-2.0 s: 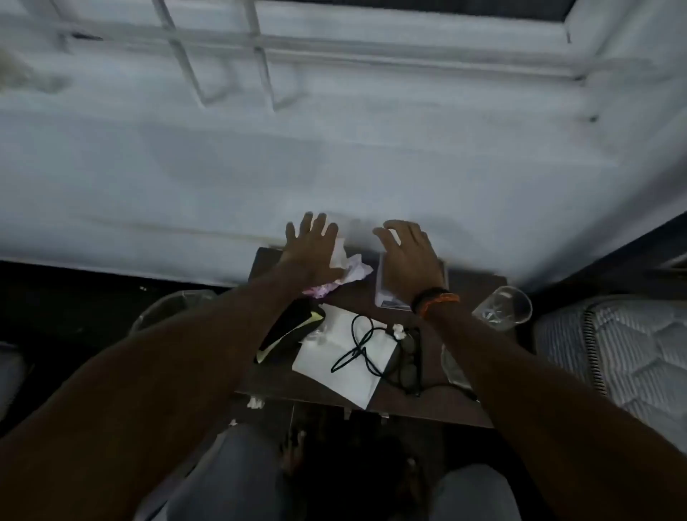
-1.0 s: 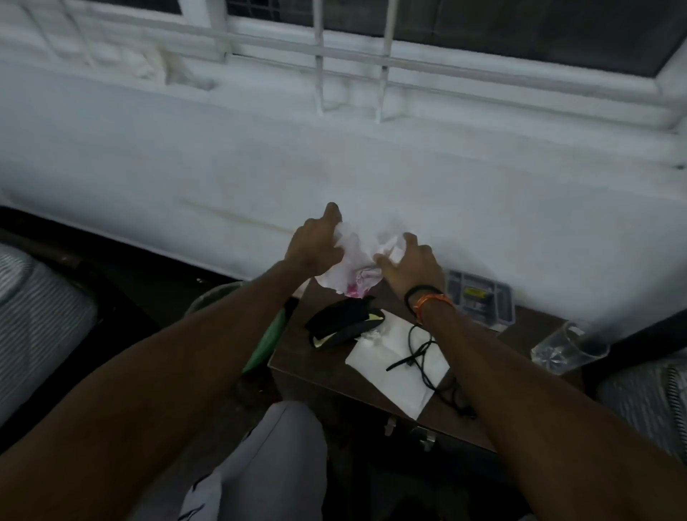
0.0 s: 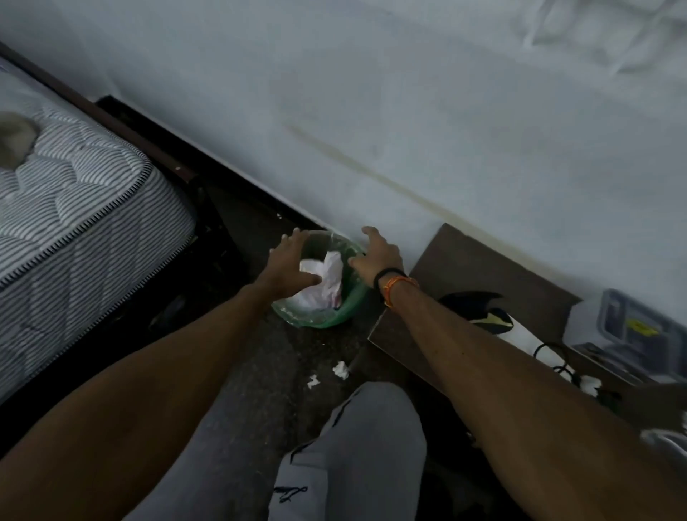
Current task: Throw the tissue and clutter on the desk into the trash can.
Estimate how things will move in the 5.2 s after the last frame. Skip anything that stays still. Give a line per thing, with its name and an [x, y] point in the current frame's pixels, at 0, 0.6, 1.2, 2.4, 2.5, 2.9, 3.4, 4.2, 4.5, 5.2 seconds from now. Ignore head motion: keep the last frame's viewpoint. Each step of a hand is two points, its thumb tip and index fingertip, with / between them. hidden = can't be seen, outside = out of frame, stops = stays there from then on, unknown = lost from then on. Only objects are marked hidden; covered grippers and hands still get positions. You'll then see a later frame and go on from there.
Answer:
small white tissue wad: hidden hidden hidden [532, 339] [531, 337] [522, 338] [607, 359] [621, 420] [609, 414] [477, 367]
small white tissue wad: [589, 385] hidden hidden [593, 387] [589, 383] [587, 381] outside hidden hidden [560, 342]
left hand: [319, 278]/[306, 231] [417, 298]/[416, 268] [480, 364]/[492, 341] [533, 348]/[525, 347] [530, 345]/[523, 345] [521, 344]/[513, 341] [596, 372]/[591, 370] [620, 424]/[626, 428] [606, 420]/[610, 420] [481, 369]/[482, 362]
right hand: [357, 259]/[366, 228] [522, 285]/[500, 276] [607, 382]/[584, 370] [617, 411]/[606, 385] [604, 407]/[597, 374] [608, 393]/[594, 387] outside outside outside [564, 357]/[562, 349]

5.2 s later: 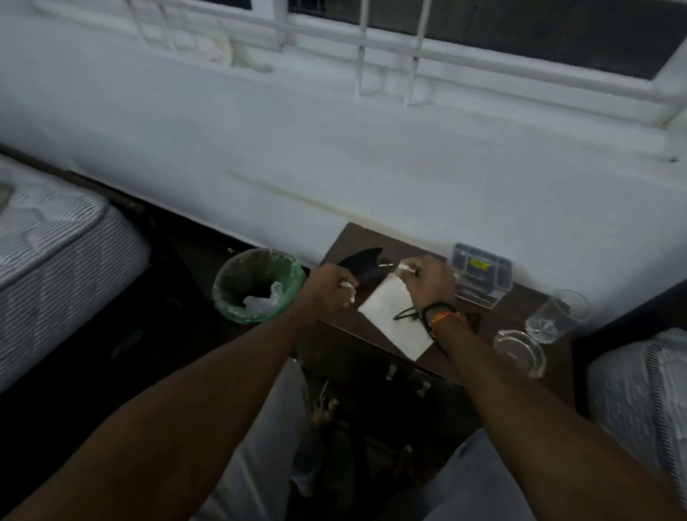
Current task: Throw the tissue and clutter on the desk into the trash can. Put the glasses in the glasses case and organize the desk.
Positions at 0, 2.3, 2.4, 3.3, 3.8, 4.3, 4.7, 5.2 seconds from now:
small white tissue wad: [349, 290] hidden hidden [236, 294] [254, 280] hidden hidden hidden
small white tissue wad: [405, 269] hidden hidden [247, 288] hidden hidden hidden hidden
right hand: [400, 271]/[401, 269] [281, 378]/[282, 374] [280, 374]/[279, 370] [246, 288]/[243, 283] [270, 273]/[262, 266] [370, 260]/[360, 255] [456, 299]/[448, 291] [474, 314]/[469, 309]

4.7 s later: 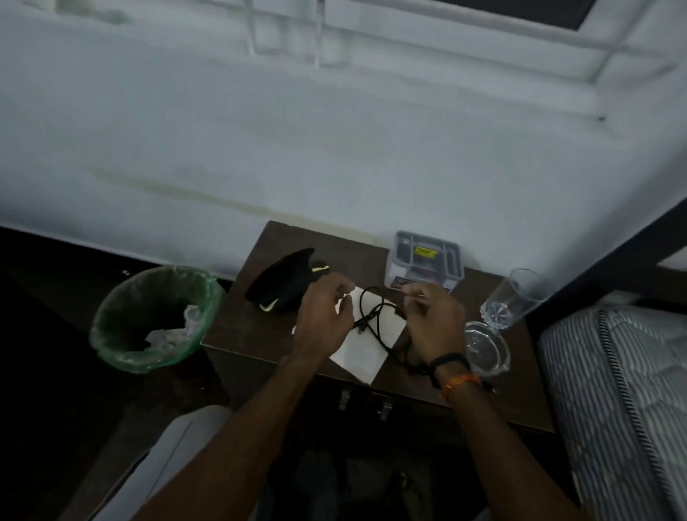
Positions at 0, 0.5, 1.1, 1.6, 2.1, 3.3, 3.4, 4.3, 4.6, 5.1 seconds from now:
black glasses case: [284, 280] [284, 280] [291, 278] [307, 257] [350, 266] [358, 269] [354, 268] [362, 268] [360, 267] [354, 269]
black-framed eyeglasses: [414, 358] [414, 358] [421, 332] [428, 309] [414, 251] [354, 279] [353, 276] [363, 259] hidden hidden
left hand: [346, 299]/[351, 291] [291, 271]/[290, 267] [284, 283]/[272, 280] [307, 280]/[290, 245] [344, 293]/[338, 243] [357, 299]/[357, 248] [355, 298]/[354, 247] [350, 270]/[344, 218] [331, 259]/[334, 243] [327, 262]/[326, 248]
right hand: [414, 301]/[403, 292] [434, 313]/[428, 309] [417, 329]/[438, 330] [425, 313]/[433, 322] [420, 268]/[423, 254] [365, 293]/[361, 278] [371, 285]/[366, 267] [399, 263]/[396, 257] [389, 275]/[393, 256] [382, 275]/[388, 257]

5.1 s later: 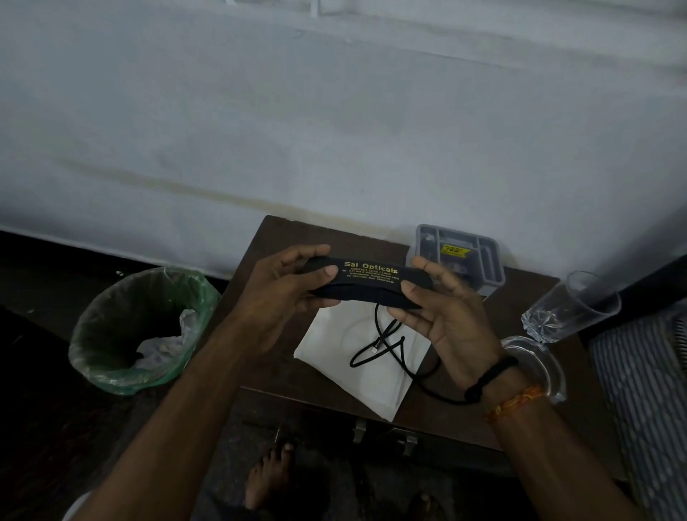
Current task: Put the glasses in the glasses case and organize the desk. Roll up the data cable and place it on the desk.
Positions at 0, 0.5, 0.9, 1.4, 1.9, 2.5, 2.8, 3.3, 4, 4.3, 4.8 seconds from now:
black glasses case: [368, 280] [340, 265] [305, 251] [298, 246] [310, 250] stops
black data cable: [388, 344] [388, 344] [388, 344] [388, 344] [388, 344] [395, 334] [406, 334] [414, 341] [414, 311] [426, 300] [443, 289]
left hand: [332, 273]/[332, 253] [284, 264]/[278, 265] [301, 295]/[296, 280] [310, 303]/[315, 291] [318, 334]/[347, 311] [384, 346]/[375, 338] [374, 345]/[383, 326] [368, 311]/[388, 299] [351, 288]/[372, 266] [378, 274]/[392, 255] [408, 288]/[428, 236]
right hand: [405, 288]/[410, 262] [369, 269]/[383, 252] [334, 259]/[348, 243] [330, 254]/[348, 248] [416, 292]/[410, 301] [434, 353]/[429, 339] [447, 346]/[448, 323] [473, 312]/[459, 305] [590, 286]/[574, 287] [582, 270]/[566, 271] [522, 294]/[527, 289]

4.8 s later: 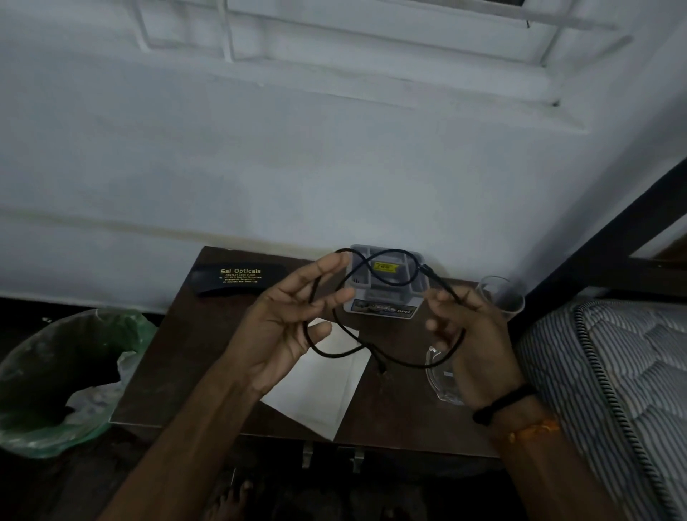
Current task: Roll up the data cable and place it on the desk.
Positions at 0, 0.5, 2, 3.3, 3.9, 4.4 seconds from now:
black data cable: [372, 304] [392, 304] [414, 310] [340, 327] [368, 347] [383, 324]
left hand: [326, 309]/[341, 259] [326, 288]/[349, 264] [350, 304]/[362, 300] [276, 230]/[303, 229] [369, 320]/[398, 322] [355, 288]/[354, 248]
right hand: [432, 303]/[434, 298] [468, 275]/[449, 272] [514, 255]/[497, 251] [446, 325]/[453, 328] [422, 282]/[380, 323] [419, 314]/[401, 324]

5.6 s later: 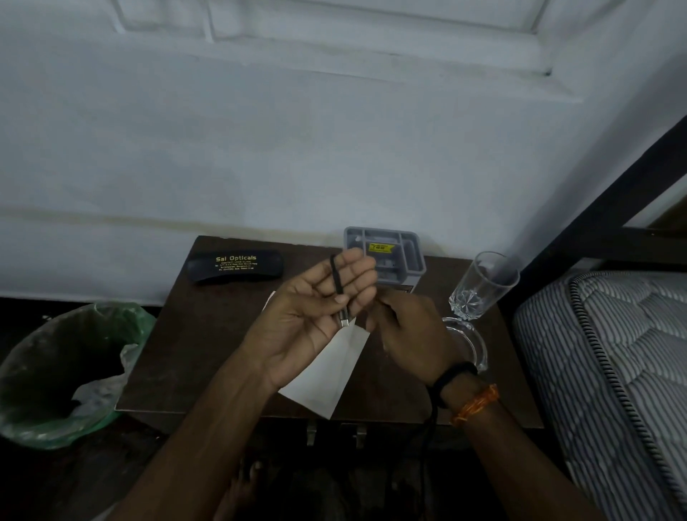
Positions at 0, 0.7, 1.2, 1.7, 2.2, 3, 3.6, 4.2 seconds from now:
black data cable: [345, 294] [357, 297] [358, 304] [316, 277] [361, 286] [377, 268] [362, 249] [369, 252]
left hand: [349, 305]/[364, 257] [348, 304]/[368, 275] [354, 315]/[386, 298] [312, 266]/[322, 244] [354, 291]/[364, 263] [326, 259]/[342, 269] [276, 240]/[287, 246] [329, 265]/[343, 271]
right hand: [370, 296]/[363, 317] [376, 294]/[374, 308] [390, 282]/[372, 277] [339, 314]/[348, 320] [373, 291]/[372, 286] [418, 284]/[424, 256] [461, 276]/[442, 283] [405, 287]/[389, 298]

